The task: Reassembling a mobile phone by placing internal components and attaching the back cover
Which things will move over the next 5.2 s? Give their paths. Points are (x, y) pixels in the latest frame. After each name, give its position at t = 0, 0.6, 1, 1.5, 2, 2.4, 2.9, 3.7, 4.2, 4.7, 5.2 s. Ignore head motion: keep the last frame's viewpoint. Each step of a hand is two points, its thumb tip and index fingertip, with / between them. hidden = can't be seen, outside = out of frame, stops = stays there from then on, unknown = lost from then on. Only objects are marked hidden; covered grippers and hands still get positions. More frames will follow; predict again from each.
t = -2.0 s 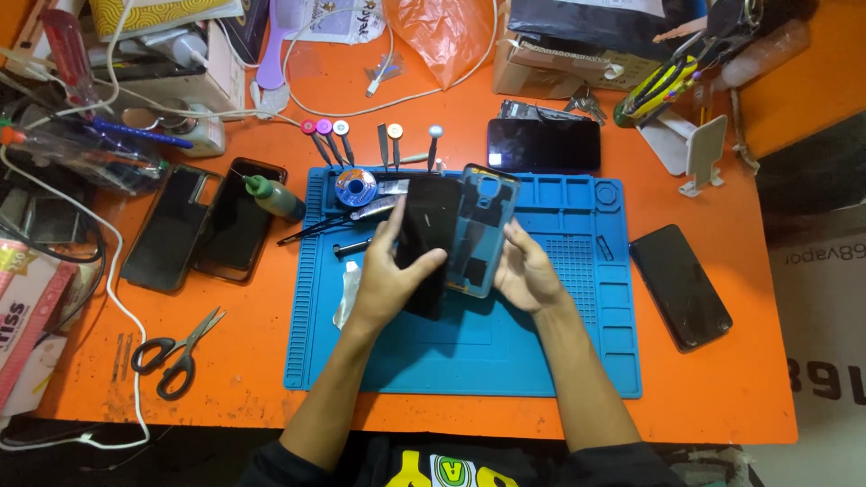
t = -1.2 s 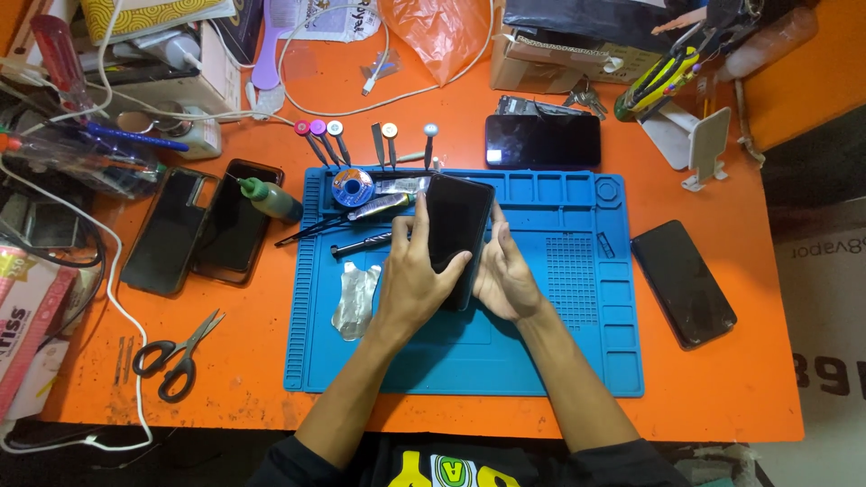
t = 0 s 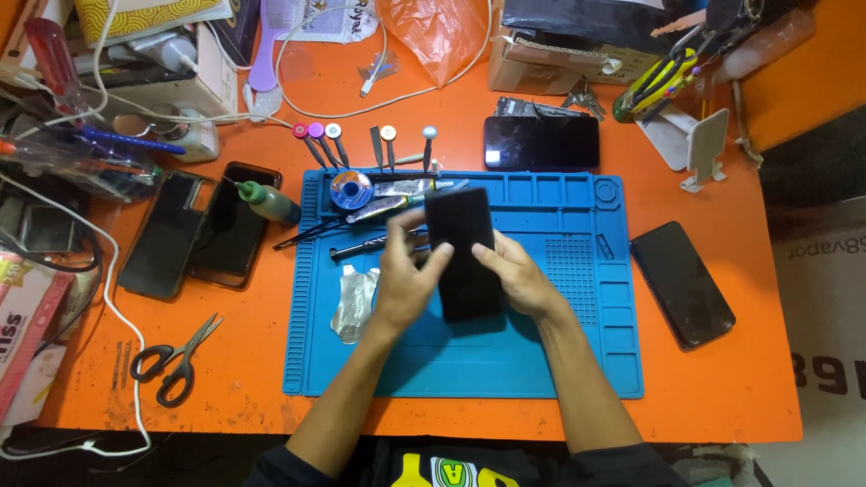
black-screen phone body: (464, 254) (456, 257) (448, 244) (456, 249) (465, 259) (463, 266) (462, 264) hidden hidden hidden hidden
teal phone back cover: hidden hidden hidden hidden hidden hidden hidden (463, 227) (481, 244) (469, 236) (445, 255)
left hand: (453, 251)/(425, 214) (411, 232)/(412, 224) (399, 227)/(401, 214) (407, 233)/(410, 224) (430, 243)/(431, 232) (428, 239)/(434, 232) (421, 246)/(437, 230) (398, 230)/(429, 253) (444, 260)/(464, 274) (417, 242)/(412, 225) (428, 241)/(402, 190)
right hand: (473, 249)/(455, 233) (483, 235)/(481, 219) (488, 231)/(493, 197) (502, 228)/(497, 211) (508, 226)/(499, 226) (496, 234)/(487, 232) (527, 245)/(497, 242) (529, 214)/(503, 223) (544, 206)/(519, 197) (550, 210)/(520, 204) (489, 305)/(452, 236)

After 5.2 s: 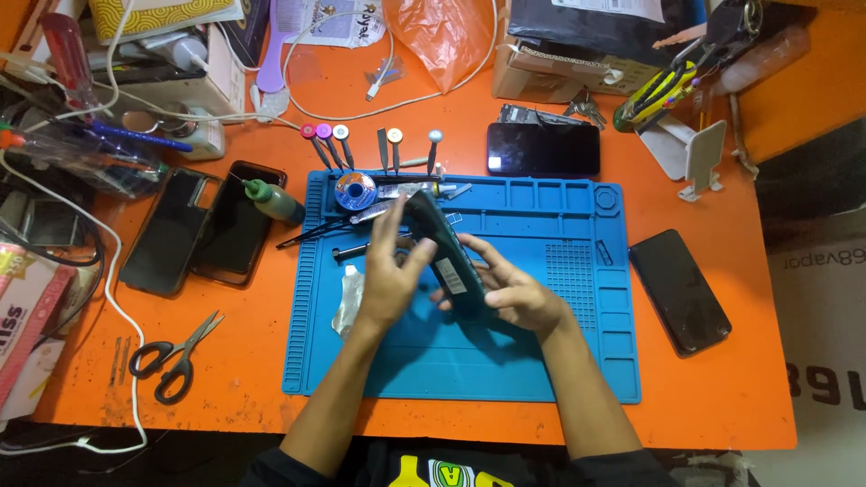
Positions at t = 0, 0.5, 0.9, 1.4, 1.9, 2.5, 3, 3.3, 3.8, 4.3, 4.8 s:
teal phone back cover: (445, 257) (449, 256) (439, 254) (452, 251) (462, 245) (464, 254) (462, 258) (460, 261) (459, 272) (463, 282) (469, 287)
left hand: (429, 243)/(404, 192) (465, 282)/(446, 211) (447, 272)/(432, 209) (475, 275)/(448, 219) (478, 281)/(453, 228) (422, 246)/(402, 204) (429, 242)/(432, 223) (431, 244)/(434, 230) (435, 246)/(439, 235) (445, 252)/(447, 244) (454, 257)/(454, 242)
right hand: (488, 307)/(453, 239) (456, 320)/(459, 216) (468, 314)/(469, 212) (465, 305)/(469, 208) (493, 266)/(481, 209) (482, 269)/(462, 215) (475, 270)/(452, 221) (476, 273)/(457, 232) (462, 267)/(450, 252) (459, 260)/(452, 246) (458, 253)/(458, 260)

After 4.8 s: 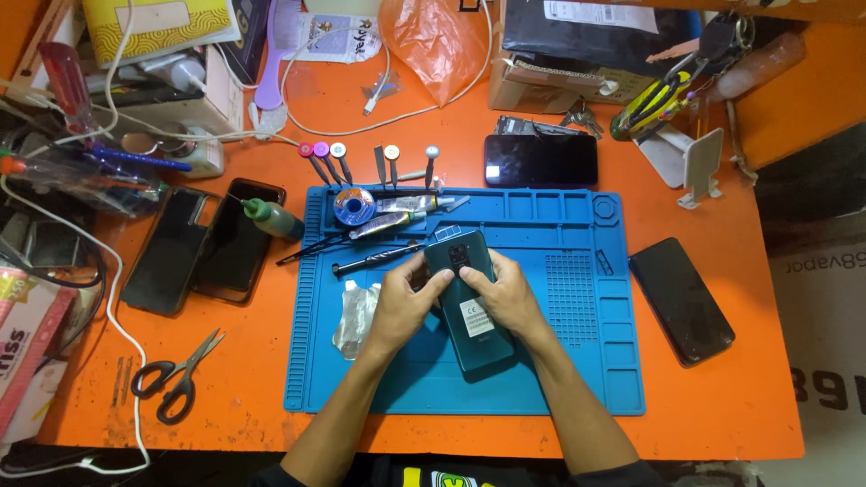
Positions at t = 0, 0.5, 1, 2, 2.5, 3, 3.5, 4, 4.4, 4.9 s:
teal phone back cover: (470, 300) (468, 296) (463, 297) (465, 303) (465, 319) (471, 325) (480, 308) (494, 277) (450, 269) (456, 272)
left hand: (454, 271)/(454, 256) (449, 274)/(434, 223) (447, 276)/(432, 232) (442, 275)/(439, 253) (445, 277)/(442, 275) (446, 266)/(446, 292) (466, 281)/(462, 313) (480, 295)/(460, 333) (394, 237)/(406, 273) (408, 242)/(415, 296)
right hand: (458, 267)/(458, 273) (461, 260)/(456, 268) (459, 265)/(451, 258) (463, 265)/(452, 258) (475, 257)/(475, 281) (468, 258)/(463, 280) (488, 240)/(477, 264) (526, 229)/(502, 241) (482, 276)/(482, 233) (501, 241)/(496, 244)

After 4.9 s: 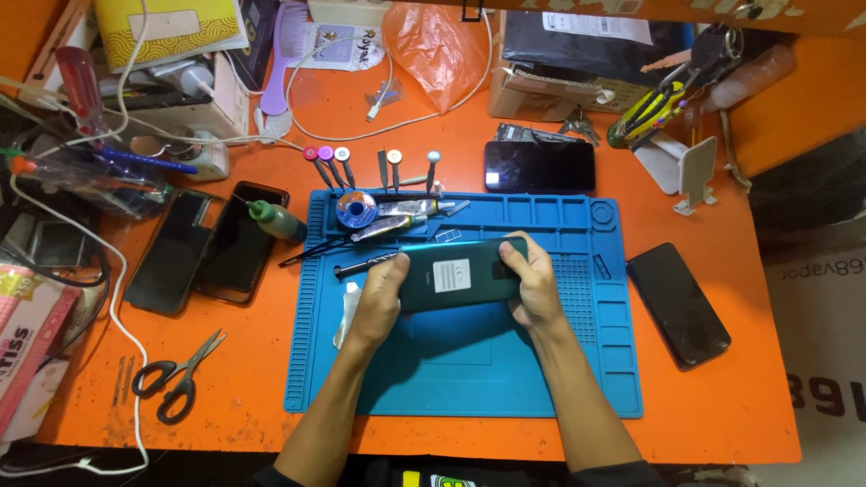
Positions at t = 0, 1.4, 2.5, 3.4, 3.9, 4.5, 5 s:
black-screen phone body: hidden (446, 284) (466, 273) (459, 270) (466, 265) (483, 262) (498, 259)
teal phone back cover: (457, 273) (446, 280) (466, 269) (459, 274) (466, 267) (437, 284) hidden
left hand: (410, 244)/(417, 296) (453, 289)/(448, 276) (447, 282)/(451, 273) (445, 276)/(444, 262) (431, 262)/(433, 241) (386, 245)/(402, 240) (450, 292)/(456, 264)
right hand: (501, 244)/(497, 247) (478, 286)/(459, 261) (511, 259)/(516, 236) (467, 270)/(506, 260) (479, 263)/(519, 262) (471, 279)/(470, 248) (471, 253)/(468, 247)

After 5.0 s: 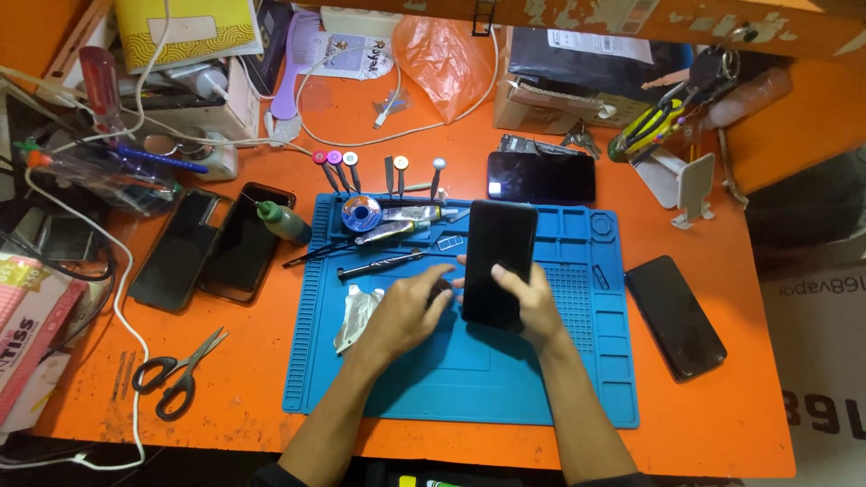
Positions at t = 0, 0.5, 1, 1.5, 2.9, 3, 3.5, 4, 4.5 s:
black-screen phone body: (498, 264) (503, 274) (512, 274) (507, 277) (421, 335) (447, 310) (467, 291) (469, 283) (498, 286)
left hand: (450, 295)/(456, 268) (440, 257)/(438, 246) (443, 243)/(441, 236) (425, 242)/(425, 238) (439, 260)/(445, 247) (433, 251)/(441, 240) (443, 252)/(450, 216) (441, 269)/(448, 234) (458, 307)/(483, 251)
right hand: (472, 257)/(469, 252) (494, 264)/(496, 241) (499, 263)/(498, 238) (491, 265)/(506, 221) (410, 341)/(404, 264) (432, 310)/(430, 241) (471, 279)/(472, 234) (442, 322)/(481, 227) (493, 314)/(480, 246)

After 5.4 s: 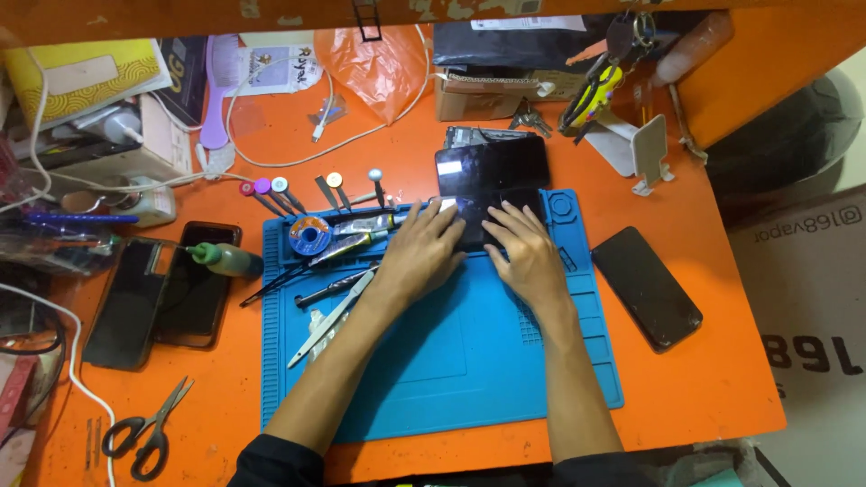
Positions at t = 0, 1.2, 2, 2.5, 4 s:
black-screen phone body: (490, 216) (434, 270) (434, 270) (434, 270) hidden
lavender-backed smartphone: (647, 287) (495, 238) (437, 300) (442, 300) (401, 269)
loose black screen panel: (647, 285) (493, 238) (433, 301) (491, 245) (481, 225)
left hand: (464, 258)/(465, 223) (454, 265)/(435, 211) (423, 331)/(425, 269) (427, 335)/(429, 278) (363, 272)/(420, 255)
right hand: (487, 247)/(481, 224) (489, 292)/(515, 216) (452, 334)/(439, 276) (500, 281)/(506, 227) (563, 256)/(564, 255)

